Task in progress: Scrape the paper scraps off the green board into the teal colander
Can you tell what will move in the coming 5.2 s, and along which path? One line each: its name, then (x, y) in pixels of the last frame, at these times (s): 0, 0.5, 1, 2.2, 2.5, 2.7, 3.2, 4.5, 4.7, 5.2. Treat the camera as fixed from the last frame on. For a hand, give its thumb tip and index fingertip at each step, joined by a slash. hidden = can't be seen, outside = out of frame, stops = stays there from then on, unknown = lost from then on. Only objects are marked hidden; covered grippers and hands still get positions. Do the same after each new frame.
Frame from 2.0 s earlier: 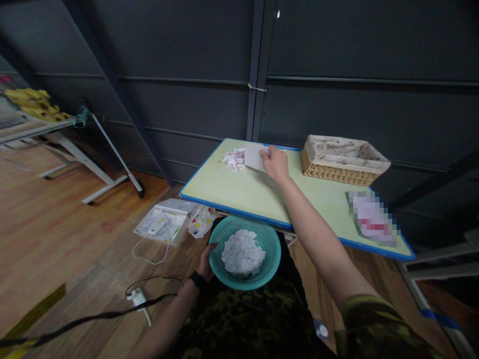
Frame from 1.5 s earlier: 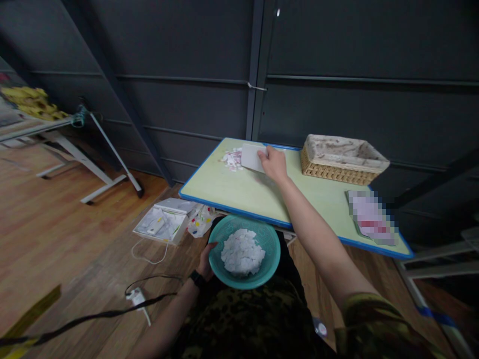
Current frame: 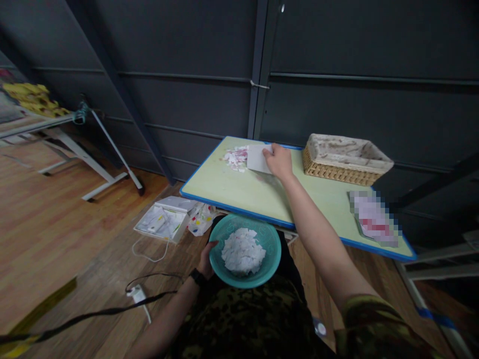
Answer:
white plastic scraper: (258, 159) (254, 159) (260, 159) (235, 159) (234, 162) (236, 165) (255, 161) (249, 160) (248, 163) (252, 161)
teal colander: (245, 251) (246, 251) (245, 251) (238, 239) stops
left hand: (220, 243)/(226, 238) (220, 243)/(225, 238) (220, 243)/(226, 238) (208, 226)/(212, 228) (208, 226)/(210, 228) (208, 226)/(210, 228) (207, 225)/(212, 225) stops
right hand: (266, 150)/(266, 154) (263, 151)/(263, 156) (267, 150)/(268, 155) (243, 158)/(247, 160) (242, 160)/(245, 161) (244, 162)/(248, 163) (262, 153)/(267, 159) (256, 154)/(260, 161) (255, 155)/(259, 162) (259, 153)/(263, 160)

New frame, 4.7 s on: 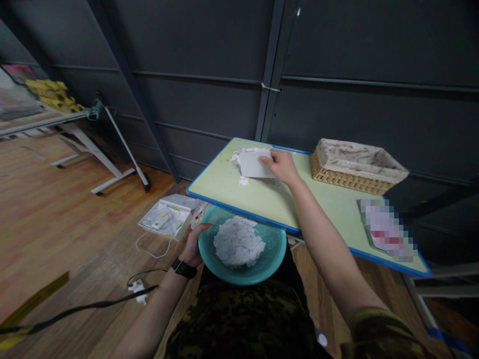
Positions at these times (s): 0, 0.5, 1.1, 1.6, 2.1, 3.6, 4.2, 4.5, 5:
white plastic scraper: (254, 165) (259, 163) (259, 165) (260, 166) (262, 167) (259, 170) (261, 175) (258, 177) (253, 176)
small clump of white paper scraps: (244, 182) (244, 182) (244, 182) (243, 187) (243, 188) (243, 193) (242, 195) (241, 197) (239, 201)
right hand: (262, 157)/(266, 164) (266, 155)/(270, 163) (266, 156)/(272, 163) (266, 157)/(273, 164) (267, 157)/(273, 163) (264, 160)/(270, 165) (264, 164)/(269, 167) (260, 167)/(266, 170) (257, 167)/(267, 172)

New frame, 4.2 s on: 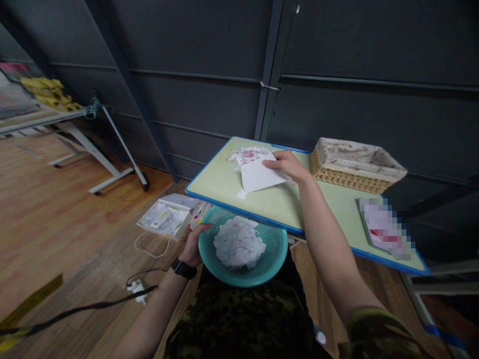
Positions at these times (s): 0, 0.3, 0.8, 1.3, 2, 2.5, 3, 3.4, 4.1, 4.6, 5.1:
white plastic scraper: (260, 175) (257, 176) (253, 175) (259, 171) (255, 171) (252, 179) (255, 179) (253, 182) (252, 177) (255, 174) (249, 182)
small clump of white paper scraps: (242, 194) (240, 196) (238, 200) (238, 200) (239, 199) (237, 202) (237, 205) (239, 208) (237, 207) stops
right hand: (264, 163)/(269, 167) (260, 167)/(265, 169) (257, 167)/(266, 171) (261, 162)/(268, 166) (258, 164)/(265, 169) (255, 170)/(267, 173) (256, 171)/(266, 174) (257, 172)/(263, 176) (255, 169)/(266, 172) (258, 167)/(264, 171) (253, 175)/(261, 178)

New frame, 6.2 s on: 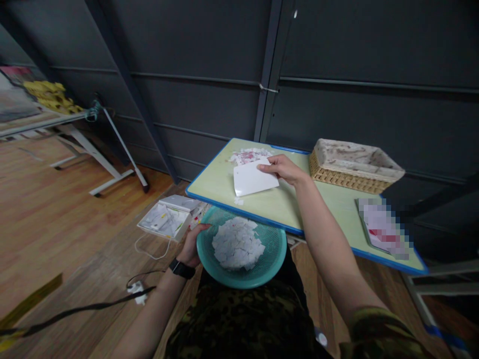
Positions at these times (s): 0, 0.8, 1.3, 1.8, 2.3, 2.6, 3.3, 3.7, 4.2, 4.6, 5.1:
white plastic scraper: (254, 177) (254, 187) (254, 174) (267, 166) (267, 167) (267, 166) (260, 165) (260, 166) stops
right hand: (256, 170)/(264, 173) (256, 178)/(258, 180) (258, 165)/(266, 168) (269, 157)/(273, 160) (269, 157)/(275, 162) (272, 156)/(276, 163) (267, 156)/(268, 162) (264, 157)/(266, 163) (261, 158)/(270, 166) (260, 160)/(268, 167) (263, 159)/(268, 166)

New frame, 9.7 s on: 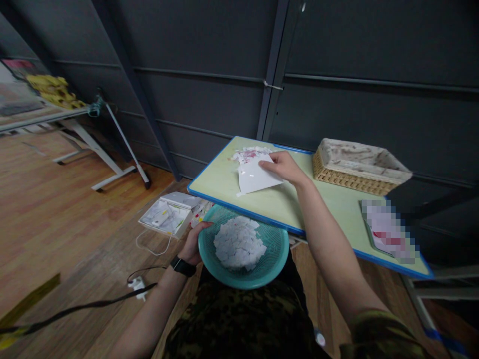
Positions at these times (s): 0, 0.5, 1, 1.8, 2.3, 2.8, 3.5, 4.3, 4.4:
white plastic scraper: (257, 175) (253, 176) (249, 184) (236, 170) (212, 173) (248, 173) (273, 159) (269, 162) (268, 165)
teal colander: (243, 246) (240, 243) (238, 244) (238, 244) (238, 252) (247, 261) (260, 273) (259, 272) hidden
right hand: (260, 164)/(266, 169) (254, 166)/(260, 171) (249, 173)/(258, 176) (240, 178)/(241, 182) (210, 184)/(208, 185) (249, 187)/(244, 185) (280, 159)/(284, 160) (276, 161)/(285, 163) (276, 163)/(285, 165)

